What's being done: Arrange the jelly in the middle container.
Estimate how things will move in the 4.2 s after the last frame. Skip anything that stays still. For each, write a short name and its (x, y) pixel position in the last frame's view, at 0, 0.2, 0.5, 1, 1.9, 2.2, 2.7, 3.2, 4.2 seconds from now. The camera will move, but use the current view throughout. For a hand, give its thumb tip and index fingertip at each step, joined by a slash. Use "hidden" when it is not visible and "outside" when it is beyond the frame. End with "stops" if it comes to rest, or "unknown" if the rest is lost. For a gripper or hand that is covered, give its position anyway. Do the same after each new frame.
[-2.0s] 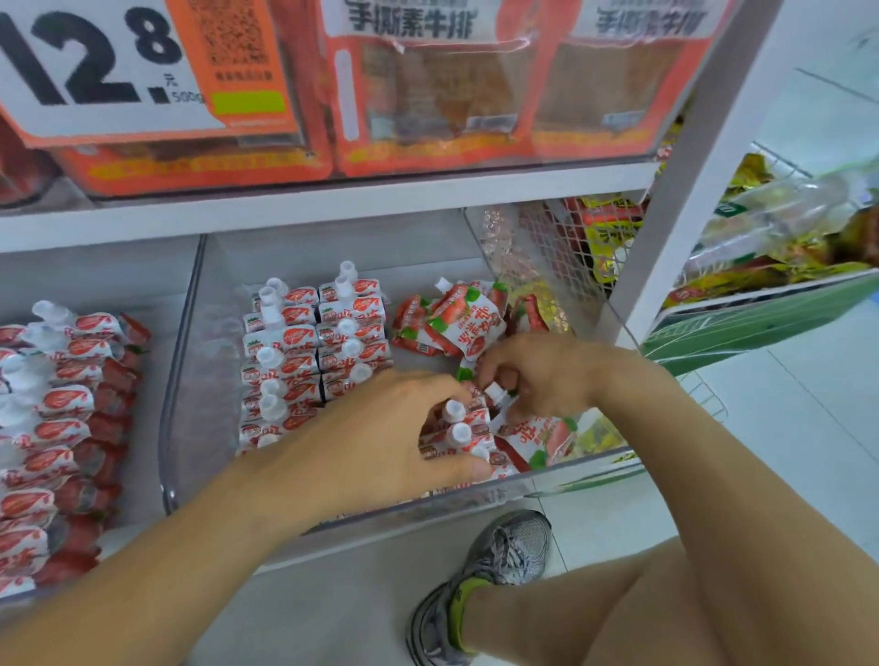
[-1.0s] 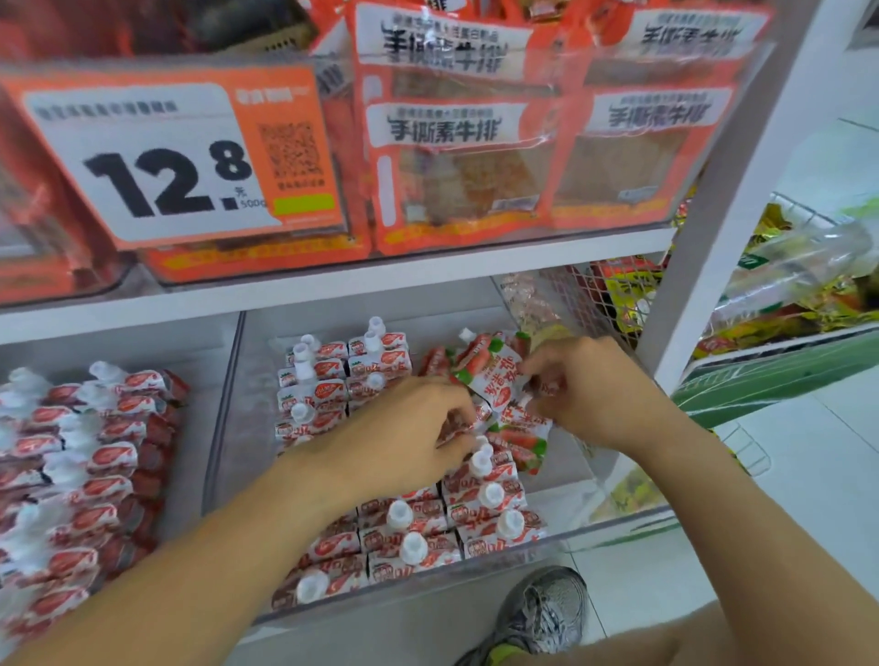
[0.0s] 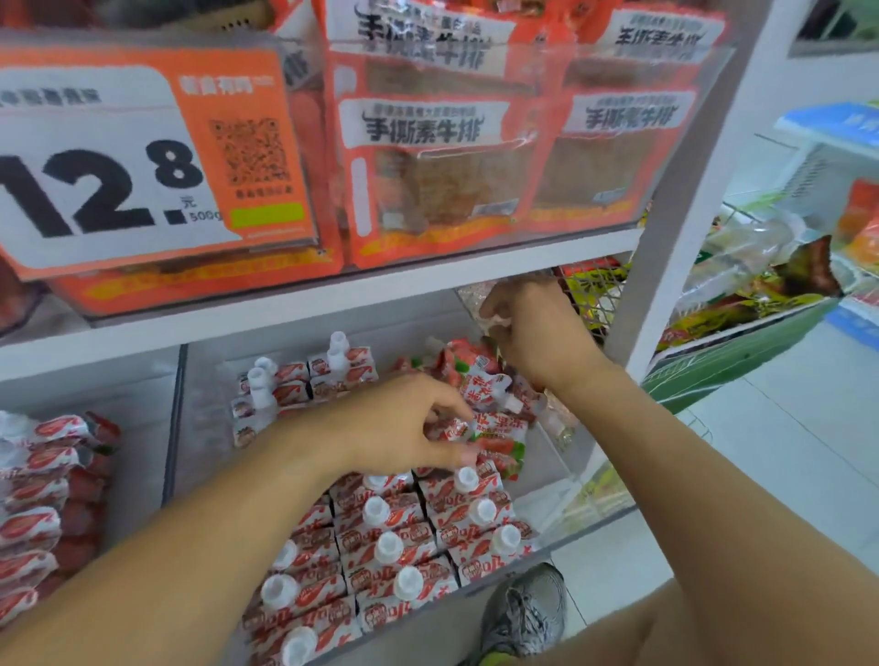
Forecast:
red and white jelly pouch: (467, 365) (462, 385) (449, 376) (399, 403) (313, 463) (307, 472) (310, 475) (326, 475) (325, 453)
red and white jelly pouch: (450, 431) (444, 440) (435, 454) stops
red and white jelly pouch: (499, 439) (499, 439) (499, 439) (499, 439) (484, 374) (431, 400) (431, 430) (430, 442) (431, 438)
left hand: (480, 457)/(479, 420) (468, 461)/(464, 447) (463, 405)/(455, 353) (439, 411)/(391, 397) (370, 449)/(315, 443) (359, 464)/(303, 466) (360, 469)/(314, 460) (366, 474)/(326, 457) (357, 459)/(324, 409)
right hand: (502, 327)/(484, 320) (489, 383)/(461, 352) (474, 385)/(442, 358) (495, 415)/(476, 392) (472, 395)/(490, 351) (453, 420)/(428, 392) (437, 450)/(423, 447) (461, 467)/(414, 463) (449, 446)/(414, 412)

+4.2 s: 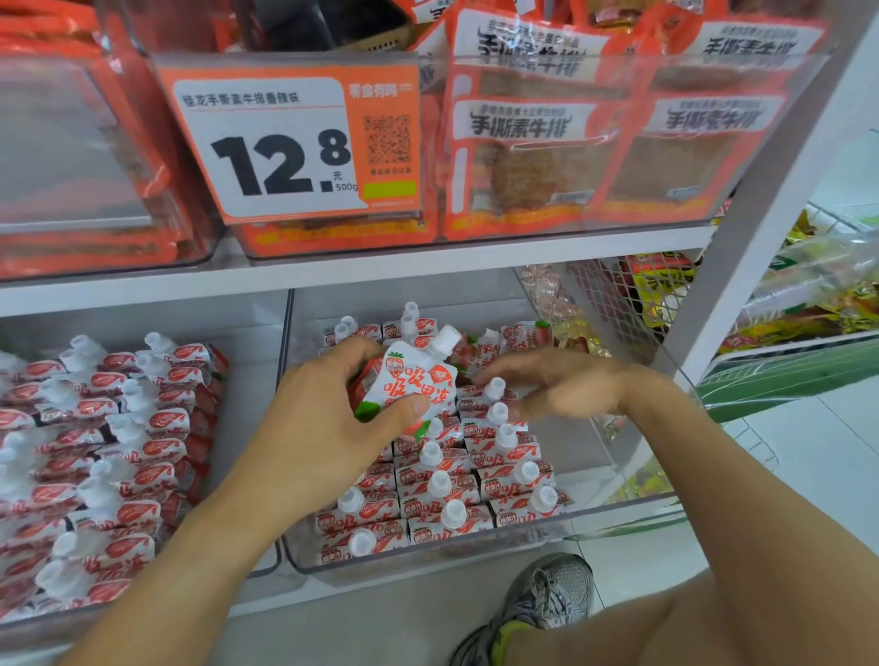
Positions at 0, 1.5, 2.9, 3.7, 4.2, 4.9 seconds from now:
red and white jelly pouch: (408, 384) (443, 354) (413, 358) (439, 341) (456, 319) (501, 324)
red and white jelly pouch: (478, 354) (477, 357) (474, 365) (483, 379) (476, 379) (481, 374)
left hand: (427, 402)/(403, 359) (427, 370)/(411, 349) (418, 379)/(403, 348) (433, 356)/(422, 331) (443, 329)/(431, 312) (455, 370)/(431, 318)
right hand: (500, 414)/(471, 381) (488, 352)/(473, 329) (463, 363)/(468, 364) (529, 374)/(486, 344) (493, 373)/(466, 370) (494, 331)/(489, 313)

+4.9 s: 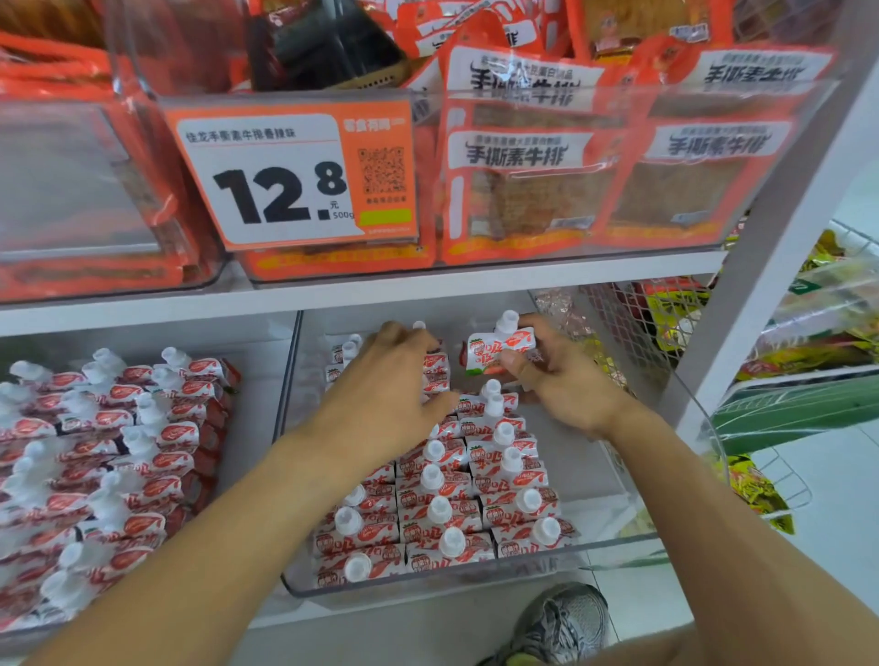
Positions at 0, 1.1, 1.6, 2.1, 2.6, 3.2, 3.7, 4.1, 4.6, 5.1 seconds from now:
red and white jelly pouch: (500, 349) (478, 378) (477, 367) (477, 367) (477, 367) (480, 360) (481, 357) (483, 378) (488, 367) (488, 367)
red and white jelly pouch: hidden hidden hidden (539, 361) (534, 362) (488, 335) (421, 331) (457, 321) (482, 357) (488, 361)
red and white jelly pouch: (585, 421) (585, 421) (585, 421) hidden hidden hidden hidden hidden hidden (548, 401)
left hand: (459, 391)/(436, 337) (456, 437)/(440, 383) (456, 438)/(439, 381) (453, 435)/(435, 390) (455, 435)/(439, 385) (466, 332)/(438, 308) (412, 319)/(390, 319) (451, 300)/(435, 308) (476, 356)/(483, 349) (481, 347)/(481, 351)
right hand: (500, 352)/(495, 334) (505, 381)/(481, 379) (536, 378)/(499, 352) (583, 419)/(542, 382) (583, 421)/(552, 407) (490, 331)/(538, 341) (490, 362)/(487, 341) (496, 376)/(484, 369) (501, 370)/(496, 345) (536, 390)/(545, 367)

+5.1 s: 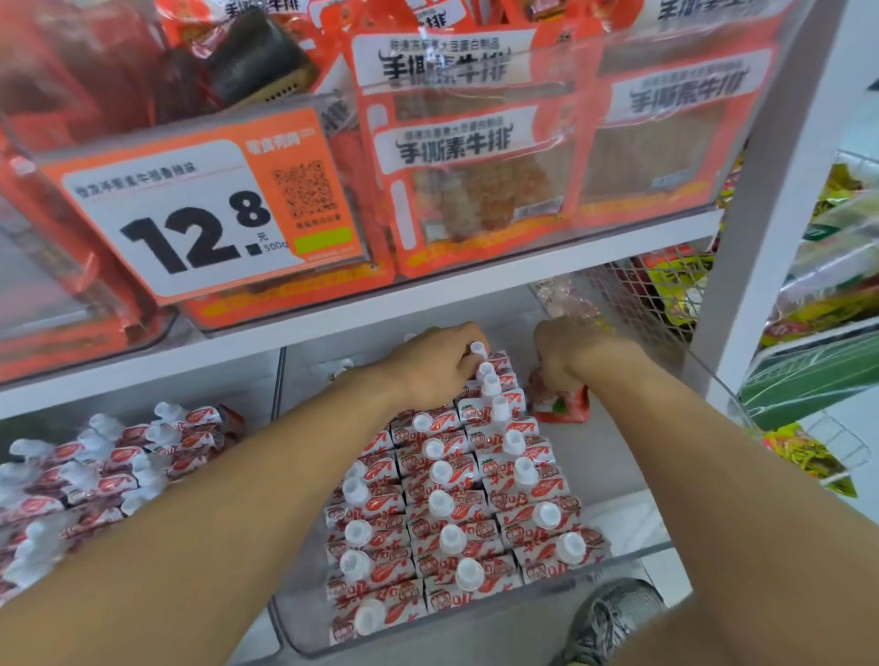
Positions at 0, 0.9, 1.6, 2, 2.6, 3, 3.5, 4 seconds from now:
red and white jelly pouch: (489, 384) (489, 384) (489, 384) (489, 384) (489, 384) (489, 384) (489, 384) (489, 366)
red and white jelly pouch: (514, 457) (514, 457) (514, 457) (514, 457) (526, 445) (533, 438) (540, 431) (567, 420)
red and white jelly pouch: (490, 364) (496, 353) (476, 377) stops
red and white jelly pouch: (559, 398) (500, 327) (468, 363) stops
red and white jelly pouch: (560, 555) (560, 555) (560, 555) (560, 555) (560, 555) (565, 538) (595, 514) (595, 514)
red and white jelly pouch: (538, 522) (538, 522) (538, 522) (538, 522) (533, 522) (530, 521) (566, 513) (569, 513)
red and white jelly pouch: (525, 488) (525, 488) (525, 488) (525, 488) (512, 500) (516, 483) (550, 483) (557, 478)
left hand: (479, 352)/(480, 356) (471, 353)/(466, 344) (449, 391)/(435, 347) (493, 456)/(465, 390) (502, 524)/(482, 448) (504, 522)/(481, 455) (499, 515)/(481, 449) (497, 509)/(479, 452)
right hand: (545, 388)/(552, 362) (513, 330)/(509, 314) (513, 337)/(488, 325) (513, 382)/(495, 333) (503, 559)/(458, 440) (505, 537)/(482, 451) (532, 477)/(510, 378) (490, 422)/(463, 356)

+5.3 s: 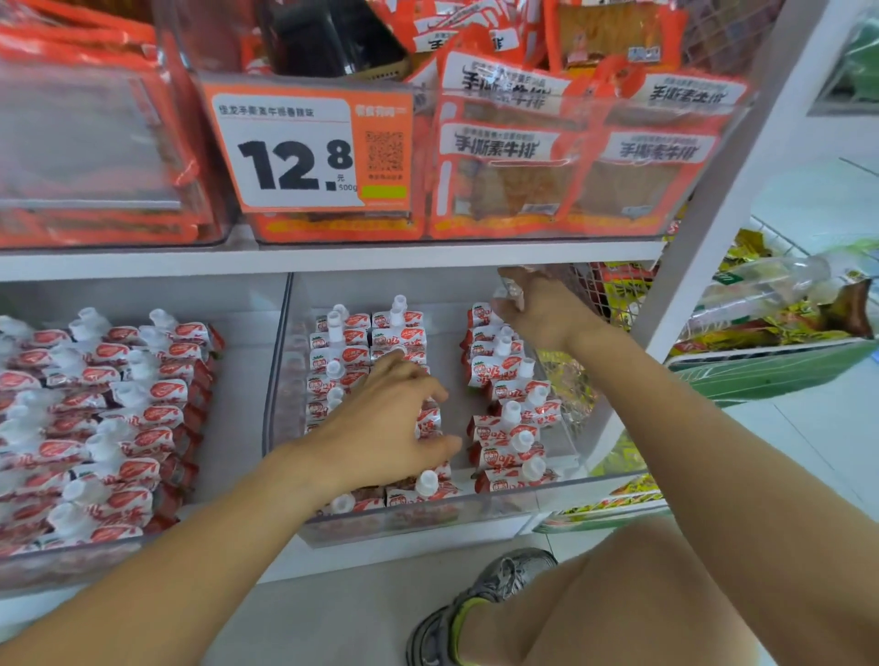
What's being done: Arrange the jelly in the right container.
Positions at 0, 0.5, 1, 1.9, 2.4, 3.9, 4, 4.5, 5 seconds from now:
red and white jelly pouch: (494, 347) (494, 347) (509, 347) (543, 341) stops
red and white jelly pouch: (519, 393) (519, 393) (519, 393) (552, 402) (560, 403) stops
red and white jelly pouch: (501, 369) (501, 369) (501, 369) (569, 377) (553, 384) stops
red and white jelly pouch: (497, 357) (497, 357) (503, 366) (549, 359) stops
red and white jelly pouch: (490, 331) (490, 331) (490, 331) (490, 331) (490, 331) (537, 324) stops
red and white jelly pouch: (516, 477) (516, 477) (516, 477) (516, 477) (565, 488) (567, 479) stops
red and white jelly pouch: (510, 452) (524, 452) (559, 447) (559, 447) (572, 448) (559, 456) stops
red and white jelly pouch: (505, 426) (521, 429) (551, 422) (568, 423) (582, 412) (582, 412) (582, 412) hidden hidden
red and white jelly pouch: (422, 490) (422, 490) (422, 490) (422, 490) (422, 490) (422, 490) (422, 490) (417, 480) (425, 471)
red and white jelly pouch: (411, 465) (411, 465) (411, 465) (411, 465) (411, 465) (411, 465) (411, 465) (412, 455) (420, 449)
left hand: (463, 439)/(450, 390) (509, 482)/(486, 437) (517, 320)/(497, 342) (593, 400)/(549, 345) (617, 483)/(597, 448) (583, 367)/(538, 319) (569, 354)/(533, 318) (398, 497)/(416, 405) (419, 484)/(393, 452)
right hand: (496, 297)/(503, 275) (631, 438)/(653, 396) (623, 422)/(623, 416) (630, 432)/(634, 394) (636, 434)/(637, 394) (630, 447)/(630, 406) (630, 447)/(633, 399) (440, 472)/(419, 405) (436, 472)/(416, 422)

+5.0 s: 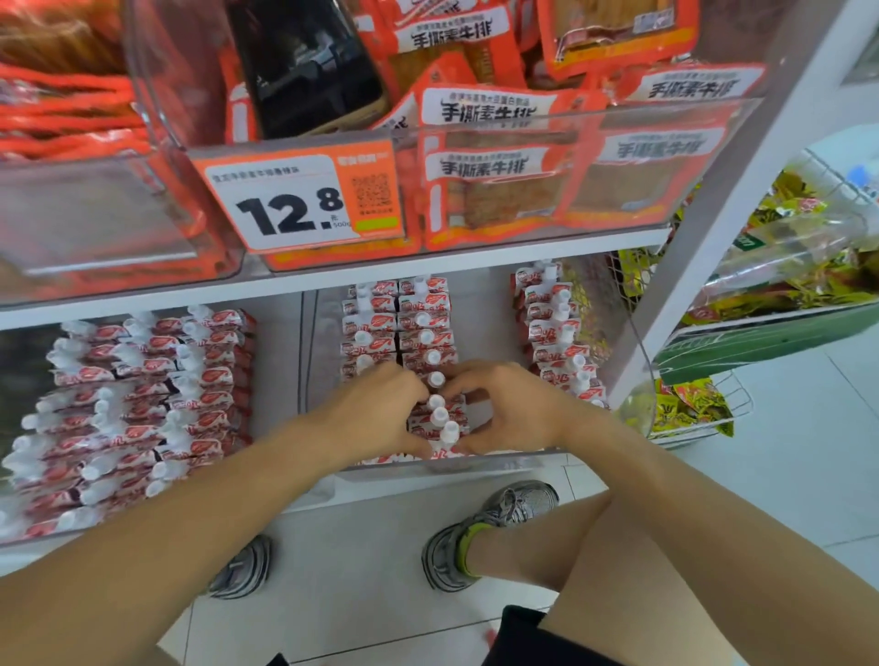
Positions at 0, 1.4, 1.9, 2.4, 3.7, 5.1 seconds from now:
red and white jelly pouch: (442, 439) (461, 444) (461, 444) (468, 439) (479, 442) (479, 442)
red and white jelly pouch: (437, 419) (456, 424) (456, 424) (461, 422) (475, 420) (475, 420)
red and white jelly pouch: (437, 404) (455, 401) (455, 401) (461, 401) (475, 398) (475, 398)
red and white jelly pouch: (433, 380) (433, 380) (484, 385) (471, 378) stops
red and white jelly pouch: (430, 360) (425, 349) (461, 347) (461, 354) (464, 355) (473, 354)
red and white jelly pouch: (427, 339) (421, 332) (457, 331) (459, 335) (459, 330) (469, 332)
red and white jelly pouch: (424, 320) (417, 319) (453, 318) (457, 319) (458, 315) (468, 316)
red and white jelly pouch: (424, 302) (415, 304) (449, 302) (455, 303) (457, 300) (463, 298)
red and white jelly pouch: (423, 284) (415, 290) (447, 288) (454, 287) (456, 285) (462, 284)
left hand: (435, 454)/(412, 427) (415, 445)/(398, 387) (420, 445)/(395, 389) (485, 450)/(451, 430) (457, 286)/(433, 286) (465, 289)/(454, 297)
right hand: (450, 445)/(431, 400) (409, 369)/(412, 324) (447, 367)/(445, 316) (480, 363)/(507, 395) (459, 294)/(492, 279) (469, 286)/(468, 283)

